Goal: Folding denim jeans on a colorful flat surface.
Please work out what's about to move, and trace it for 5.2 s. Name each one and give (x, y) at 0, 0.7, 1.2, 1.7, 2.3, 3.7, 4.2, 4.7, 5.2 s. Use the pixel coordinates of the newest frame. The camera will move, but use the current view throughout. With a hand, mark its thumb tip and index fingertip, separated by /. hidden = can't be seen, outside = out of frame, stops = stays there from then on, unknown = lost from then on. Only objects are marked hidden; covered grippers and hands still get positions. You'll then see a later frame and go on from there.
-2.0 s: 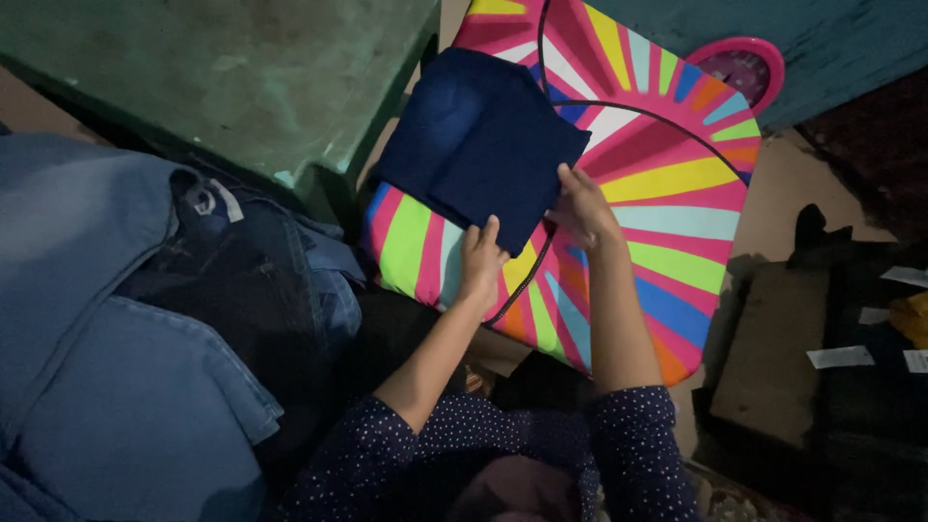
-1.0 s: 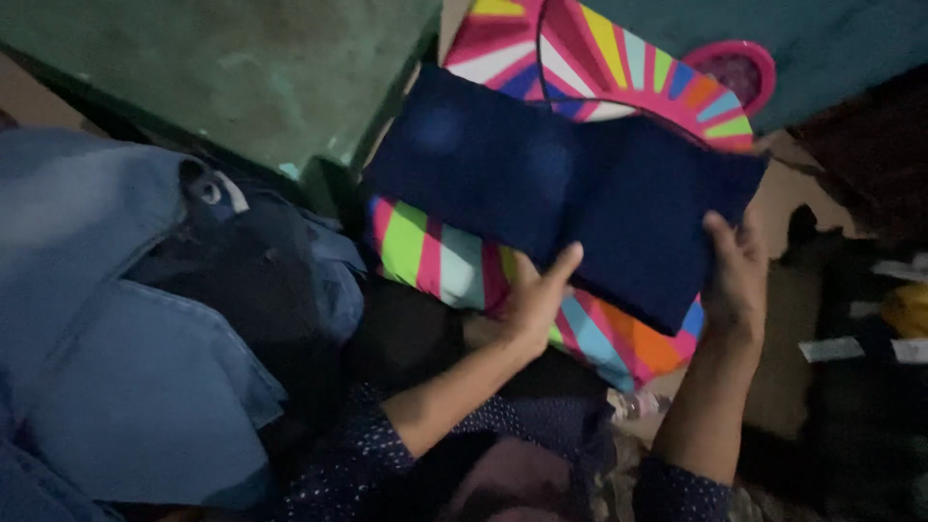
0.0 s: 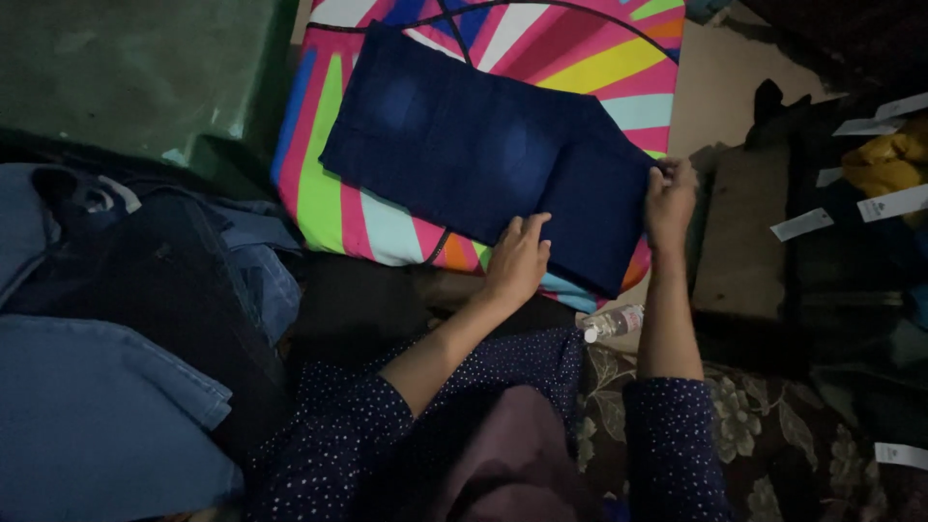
left hand: (548, 243)/(549, 215) (561, 269)/(560, 235) (574, 286)/(558, 229) (575, 273)/(551, 226) (567, 208)/(553, 214) (577, 256)/(573, 207) (538, 225)/(533, 195) (527, 231)/(524, 220) (511, 243)/(509, 217)
right hand: (648, 170)/(660, 162) (617, 238)/(638, 210) (637, 238)/(642, 231) (665, 208)/(650, 197) (594, 278)/(660, 237) (590, 212)/(619, 177) (593, 139)/(590, 134) (557, 126)/(567, 125) (597, 113)/(608, 109)

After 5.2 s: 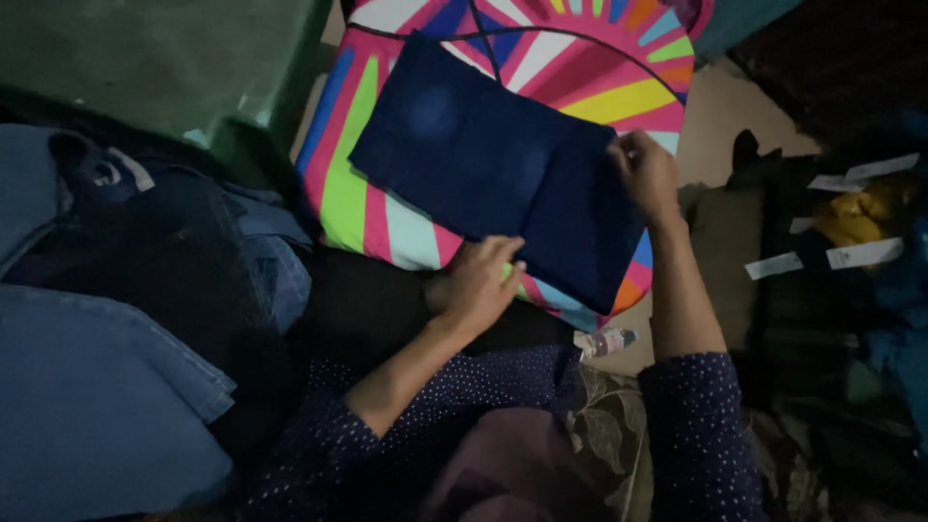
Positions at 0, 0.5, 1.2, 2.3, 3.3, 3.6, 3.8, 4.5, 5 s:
dark navy jeans: (508, 171) (475, 157) (528, 155) (581, 187) (571, 182) (575, 184) (584, 170) (592, 185) (587, 187)
left hand: (517, 263)/(518, 238) (372, 180)/(372, 174) (474, 175)/(451, 159) (521, 214)/(518, 230) (518, 224)/(511, 237) (523, 225)/(511, 242) (518, 224)/(510, 235) (552, 249)/(554, 210) (536, 276)/(555, 228)
right hand: (603, 149)/(613, 147) (450, 58)/(446, 52) (547, 22)/outside (642, 168)/(645, 169) (568, 94)/(569, 84) (562, 117)/(576, 87) (514, 175)/(527, 131) (571, 238)/(584, 201) (630, 190)/(645, 163)

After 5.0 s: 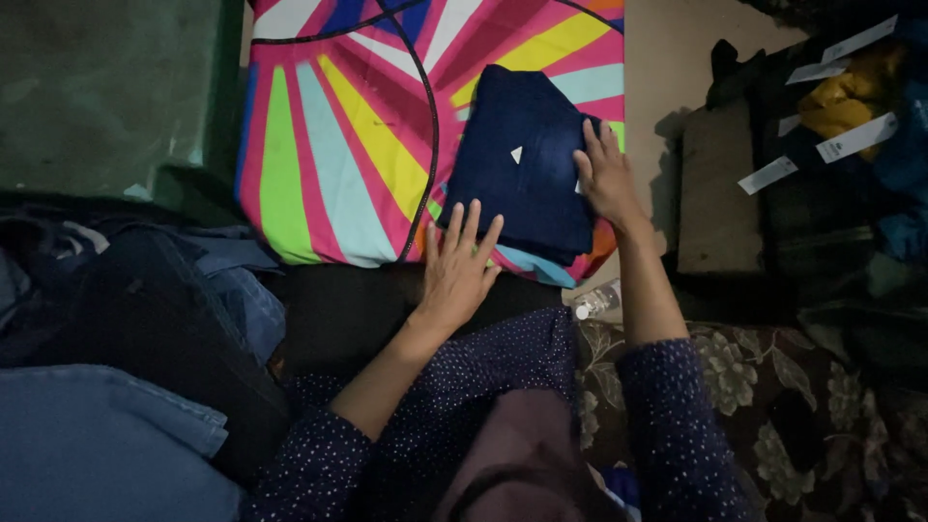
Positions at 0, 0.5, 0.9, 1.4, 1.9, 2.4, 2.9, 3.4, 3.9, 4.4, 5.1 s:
dark navy jeans: (528, 162) (529, 168) (530, 172) (531, 173) (539, 177) (532, 172) (525, 178) (301, 120) outside outside outside
left hand: (497, 268)/(500, 216) (494, 269)/(495, 218) (491, 276)/(499, 224) (490, 279)/(495, 226) (489, 279)/(493, 233) (520, 224)/(512, 237) (520, 216)/(500, 222) (281, 203)/(297, 203) (66, 195)/(118, 205) (70, 199)/(126, 203) (136, 211)/(160, 209)
right hand: (578, 151)/(588, 117) (495, 131)/(502, 91) (501, 209)/(511, 166) (576, 233)/(601, 213) (593, 203)/(590, 203) (601, 184)/(578, 194) (599, 167)/(577, 178) (382, 125)/(392, 115) (15, 41)/(46, 28) outside outside

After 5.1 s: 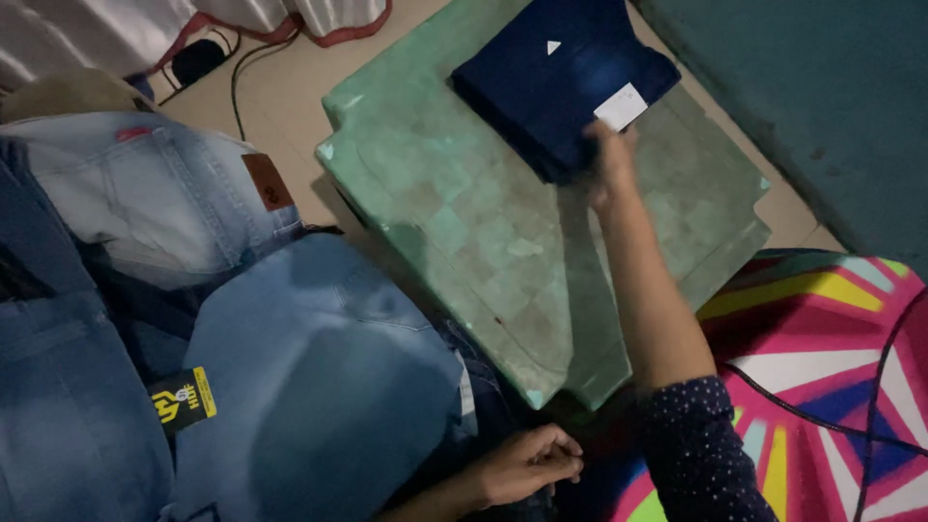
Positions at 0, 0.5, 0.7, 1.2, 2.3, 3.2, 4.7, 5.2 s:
dark navy jeans: (566, 80) (597, 59) stops
left hand: (574, 467)/(575, 458) (571, 459)/(572, 455) (572, 459)/(574, 455) (571, 460)/(571, 457) outside/(500, 504) outside outside outside
right hand: (593, 131)/(605, 108) (567, 136)/(597, 101) (542, 156)/(547, 132) (534, 186)/(543, 140) outside outside outside outside

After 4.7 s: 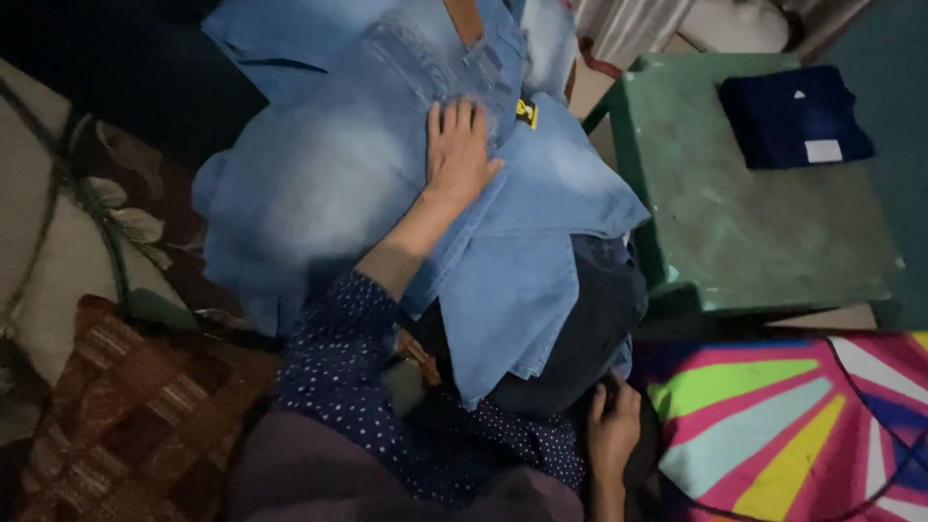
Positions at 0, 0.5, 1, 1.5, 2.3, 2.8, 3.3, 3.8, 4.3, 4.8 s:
faded blue jeans with tan patch: (355, 160) (346, 157) (344, 146) (342, 141) (352, 126) (456, 83) (727, 228) (658, 305) outside (742, 477)
left hand: (495, 152)/(476, 106) (439, 141)/(435, 119) (442, 181)/(444, 149) (417, 146)/(418, 136) (433, 91)/(406, 86) outside outside (783, 51)/(802, 38) outside (704, 309)/(673, 300)
right hand: (600, 393)/(615, 376) (597, 387)/(608, 372) (593, 385)/(601, 371) (595, 383)/(602, 371) (593, 384)/(601, 371) (591, 376)/(598, 363) (492, 345)/(550, 287) (625, 450)/(663, 435) outside outside

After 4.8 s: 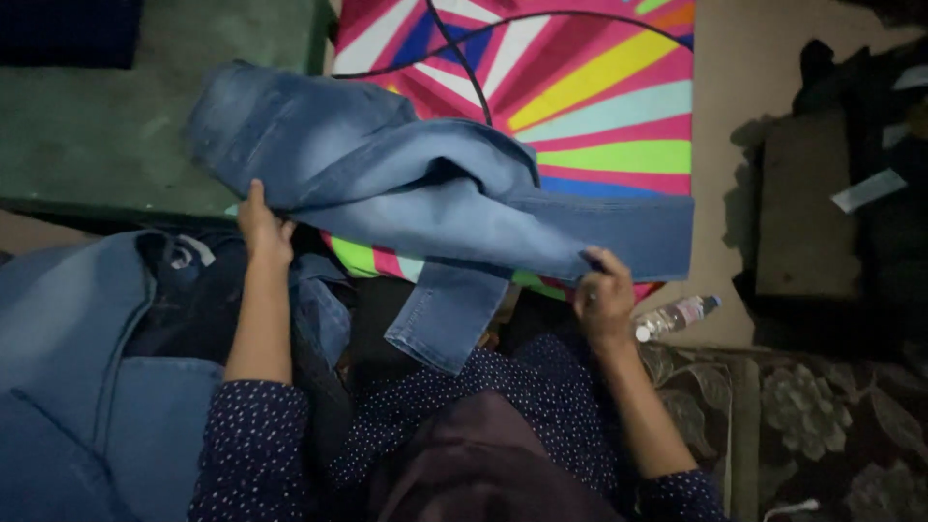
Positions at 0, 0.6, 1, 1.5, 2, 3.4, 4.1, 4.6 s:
faded blue jeans with tan patch: (428, 188) (424, 191) (431, 194) (422, 184) (436, 185) (432, 204) (437, 205) (449, 198)
left hand: (253, 170)/(253, 186) (287, 196)/(290, 204) (294, 200)/(293, 210) (295, 207)/(300, 209) (301, 202)/(299, 210) (289, 218)/(296, 223) (290, 217)/(296, 224) (315, 185)/(320, 195)
right hand: (581, 271)/(585, 271) (574, 260)/(563, 253) (538, 198)/(542, 190) (613, 134)/(618, 111) (577, 183)/(593, 177) (671, 290)/(659, 292) (692, 295)/(672, 291) (724, 258)/(699, 250)

